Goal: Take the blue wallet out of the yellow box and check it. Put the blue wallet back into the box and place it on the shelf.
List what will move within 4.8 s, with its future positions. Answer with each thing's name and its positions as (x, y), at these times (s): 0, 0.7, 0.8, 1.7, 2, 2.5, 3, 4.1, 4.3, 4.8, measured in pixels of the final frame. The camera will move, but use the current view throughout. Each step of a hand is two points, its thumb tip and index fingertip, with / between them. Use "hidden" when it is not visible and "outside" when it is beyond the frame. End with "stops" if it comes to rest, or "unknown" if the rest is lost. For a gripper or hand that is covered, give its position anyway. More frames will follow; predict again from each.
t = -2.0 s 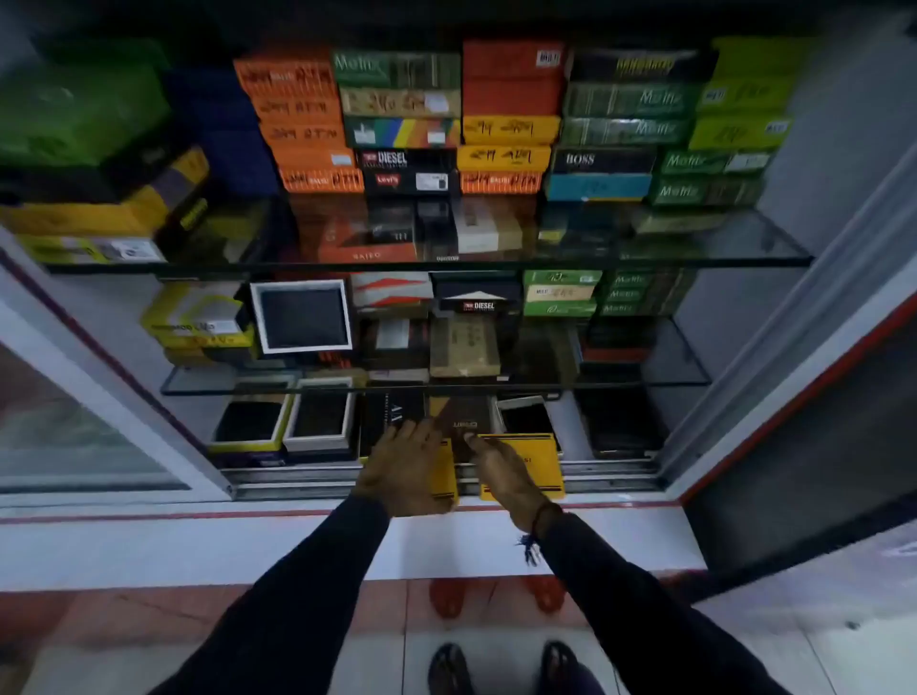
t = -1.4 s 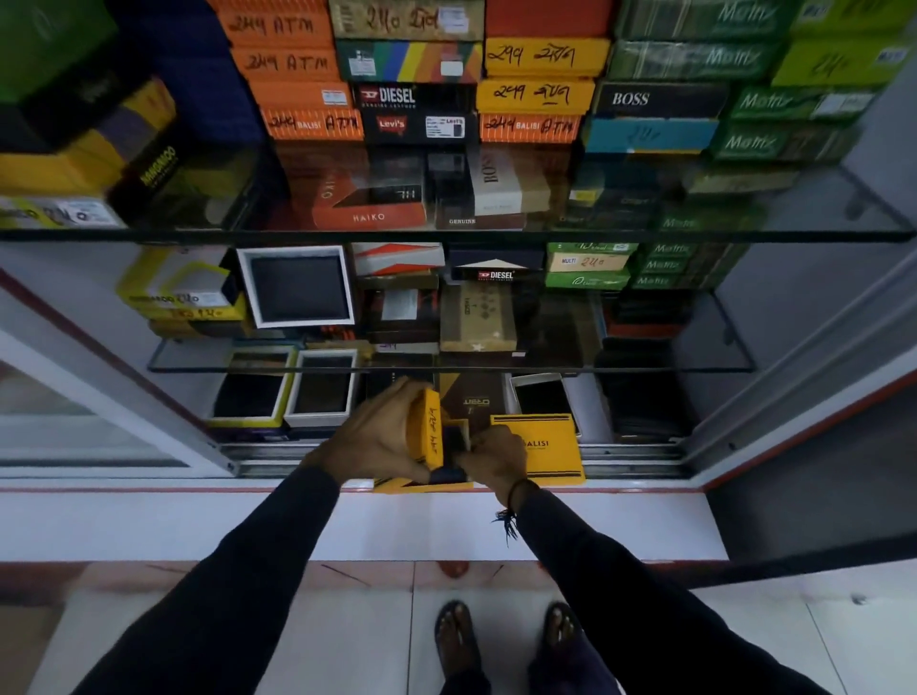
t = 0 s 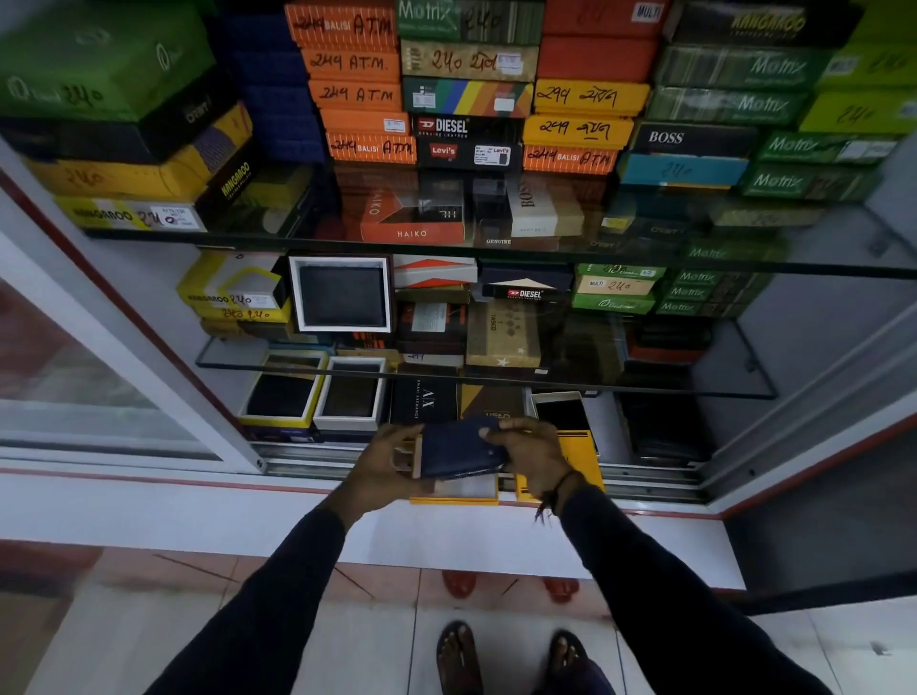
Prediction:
blue wallet: (460, 447) (470, 449) (462, 453) (490, 464) (502, 463) (488, 449) (459, 467) (471, 442) (490, 405) (488, 302)
yellow wallet box: (456, 486) (456, 486) (456, 486) (456, 486) (456, 486) (456, 486) (456, 483) (472, 450) (494, 407) (490, 301)
left hand: (438, 494)/(429, 430) (435, 462)/(446, 451) (433, 469)/(437, 453) (462, 503)/(467, 461) (464, 512)/(469, 437) (467, 482)/(463, 469) (425, 463)/(423, 472) (435, 404)/(438, 418) (454, 364)/(458, 370) (461, 301)/(451, 287)
right hand: (478, 435)/(491, 430) (511, 456)/(502, 443) (535, 448)/(525, 437) (536, 440)/(523, 436) (519, 424)/(500, 438) (529, 470)/(521, 448) (489, 458)/(485, 455) (492, 424)/(516, 401) (521, 395)/(546, 369) (524, 296)/(536, 277)

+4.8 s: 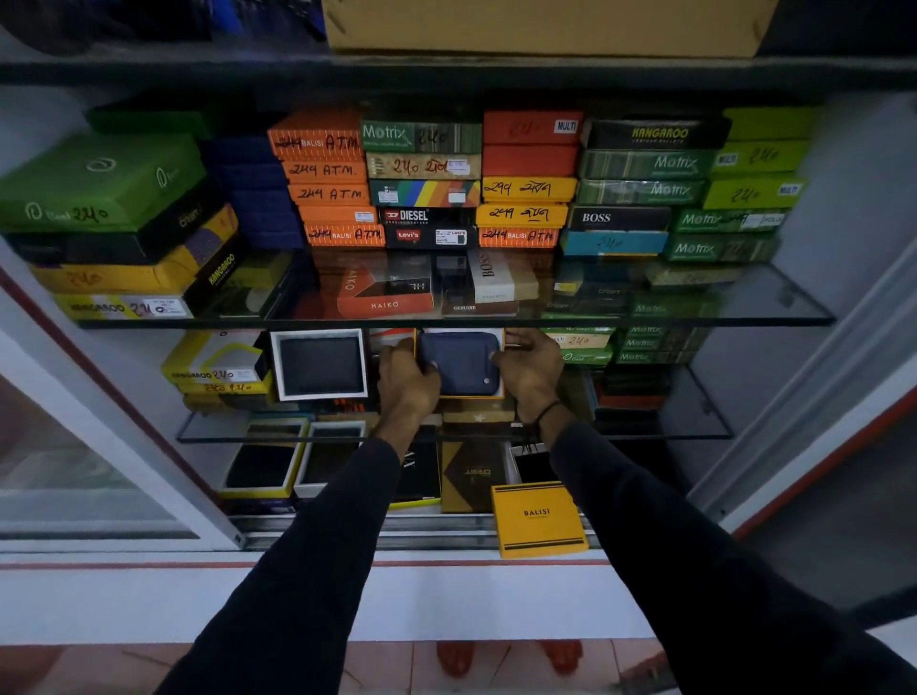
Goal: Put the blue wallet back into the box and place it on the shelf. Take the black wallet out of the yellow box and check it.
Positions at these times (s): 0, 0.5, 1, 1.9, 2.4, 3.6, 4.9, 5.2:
black wallet: hidden hidden hidden (471, 531) (471, 519) (483, 486) (491, 497) (499, 507)
yellow wallet box: (537, 519) (537, 519) (548, 512) (480, 539) (476, 561) stops
left hand: (433, 364)/(424, 351) (427, 368)/(403, 356) (556, 563)/(551, 469) (463, 579)/(447, 494) (460, 569)/(447, 499) (468, 537)/(464, 504) (469, 522)/(459, 467) (484, 548)/(491, 532)
right hand: (491, 356)/(501, 338) (527, 371)/(530, 356) (577, 509)/(577, 529) (494, 537)/(500, 521) (483, 497)/(496, 491) (462, 527)/(452, 526) (515, 511)/(510, 485) (538, 527)/(522, 496)

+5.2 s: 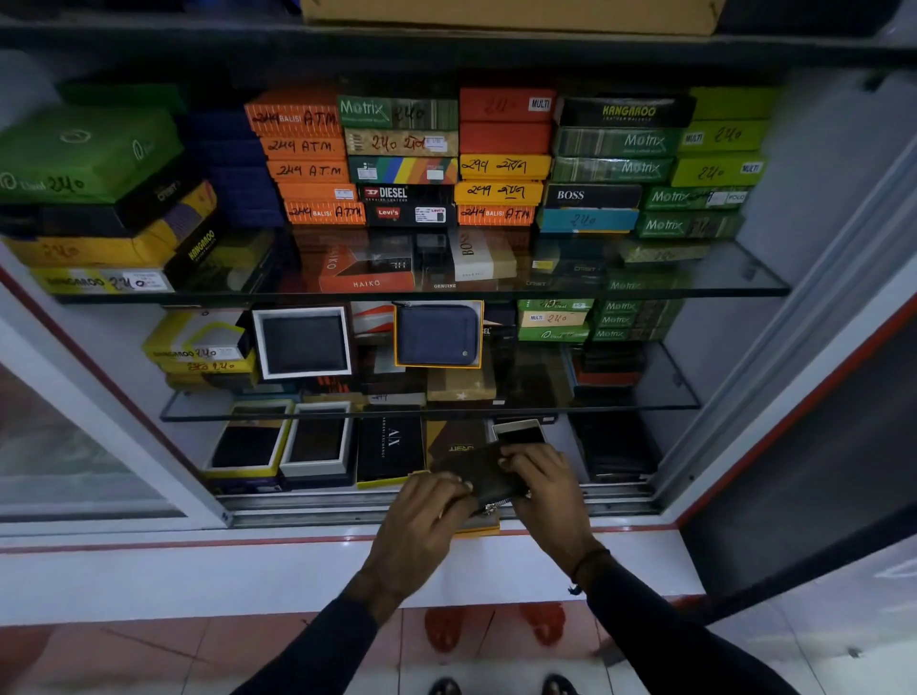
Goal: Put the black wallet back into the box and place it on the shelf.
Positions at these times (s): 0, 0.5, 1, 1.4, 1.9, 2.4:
black wallet: (480, 476) (455, 495) (470, 507) (464, 491) (452, 503) (509, 434)
yellow wallet box: (470, 514) (470, 514) (470, 514) (451, 504) (452, 505) (523, 448)
left hand: (465, 514)/(472, 499) (442, 478)/(438, 463) (430, 497)/(443, 482) (406, 485)/(416, 479) (421, 517)/(422, 509) (455, 440)/(467, 432)
right hand: (517, 494)/(501, 466) (465, 492)/(472, 468) (490, 486)/(486, 472) (488, 477)/(490, 475) (466, 492)/(486, 491) (521, 430)/(544, 421)

